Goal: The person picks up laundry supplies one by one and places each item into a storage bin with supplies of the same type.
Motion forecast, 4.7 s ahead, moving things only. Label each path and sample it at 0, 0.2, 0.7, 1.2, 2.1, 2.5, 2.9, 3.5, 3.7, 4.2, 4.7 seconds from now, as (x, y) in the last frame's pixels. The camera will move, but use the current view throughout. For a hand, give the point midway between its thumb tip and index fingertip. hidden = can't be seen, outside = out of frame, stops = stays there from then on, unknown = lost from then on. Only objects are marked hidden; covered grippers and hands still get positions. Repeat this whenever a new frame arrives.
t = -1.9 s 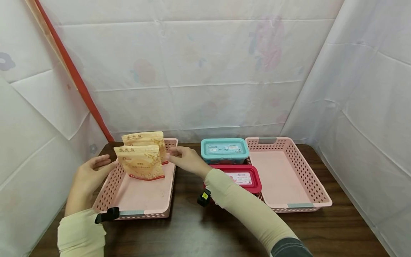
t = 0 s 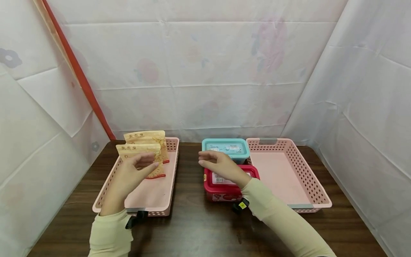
left hand: (151, 160) (162, 163) (177, 166) (187, 170) (199, 169) (201, 168) (201, 171) stops
right hand: (193, 159) (196, 160) (207, 166) (220, 166) (245, 167) (254, 168) (254, 168) (251, 171) stops

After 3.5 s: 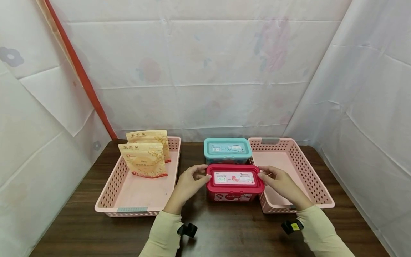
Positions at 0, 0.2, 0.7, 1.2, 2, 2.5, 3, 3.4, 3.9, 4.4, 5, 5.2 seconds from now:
red laundry pod box: (234, 183) (235, 182) (234, 182) (234, 182) (233, 183) (229, 184) (225, 184) stops
left hand: (204, 172) (204, 172) (204, 171) (204, 172) (202, 173) (198, 174) (193, 175) stops
right hand: (253, 171) (253, 171) (252, 172) (252, 173) (250, 174) (247, 174) (242, 175) stops

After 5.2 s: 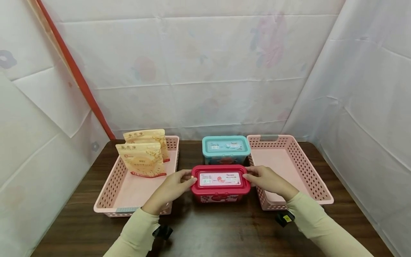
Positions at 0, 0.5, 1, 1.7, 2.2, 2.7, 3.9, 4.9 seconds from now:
red laundry pod box: (220, 183) (221, 183) (220, 183) (220, 177) (221, 173) (223, 168) (225, 160) (246, 153)
left hand: (189, 176) (190, 176) (190, 176) (188, 170) (188, 164) (188, 159) (188, 151) (209, 145)
right hand: (238, 173) (240, 172) (238, 171) (239, 166) (242, 164) (245, 158) (251, 151) (270, 147)

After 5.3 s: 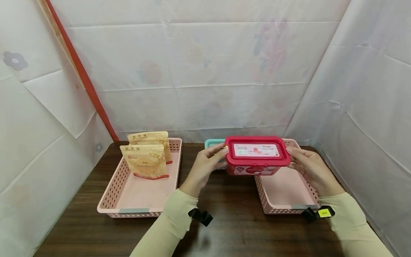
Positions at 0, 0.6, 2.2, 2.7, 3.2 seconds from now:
red laundry pod box: (257, 155) (270, 154) (284, 150) stops
left hand: (221, 147) (236, 146) (254, 141) stops
right hand: (281, 150) (294, 150) (307, 146) stops

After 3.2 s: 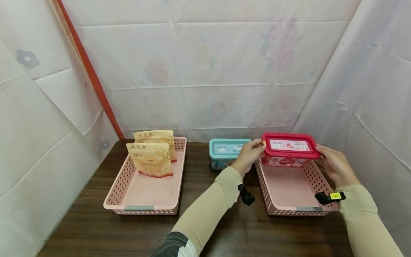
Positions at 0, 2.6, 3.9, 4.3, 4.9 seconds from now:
red laundry pod box: (289, 150) (285, 157) stops
left hand: (261, 143) (261, 159) (266, 152) (266, 149) (256, 142)
right hand: (311, 145) (306, 152) (305, 150) (305, 149) (299, 146)

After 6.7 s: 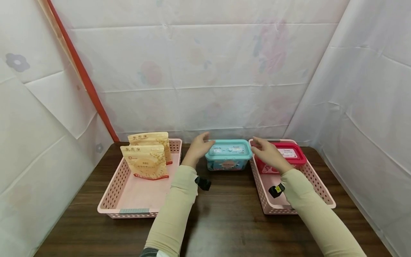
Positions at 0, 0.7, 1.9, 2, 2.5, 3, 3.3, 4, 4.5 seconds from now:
teal laundry pod box: (229, 154) (228, 155) (227, 155) (227, 155) (225, 158) (223, 161) (222, 163) (221, 168) (220, 169)
left hand: (207, 136) (200, 140) (201, 145) (201, 145) (198, 148) (196, 151) (195, 153) (193, 158) (192, 160)
right hand: (247, 142) (242, 141) (242, 145) (241, 146) (239, 149) (237, 151) (236, 153) (236, 158) (235, 160)

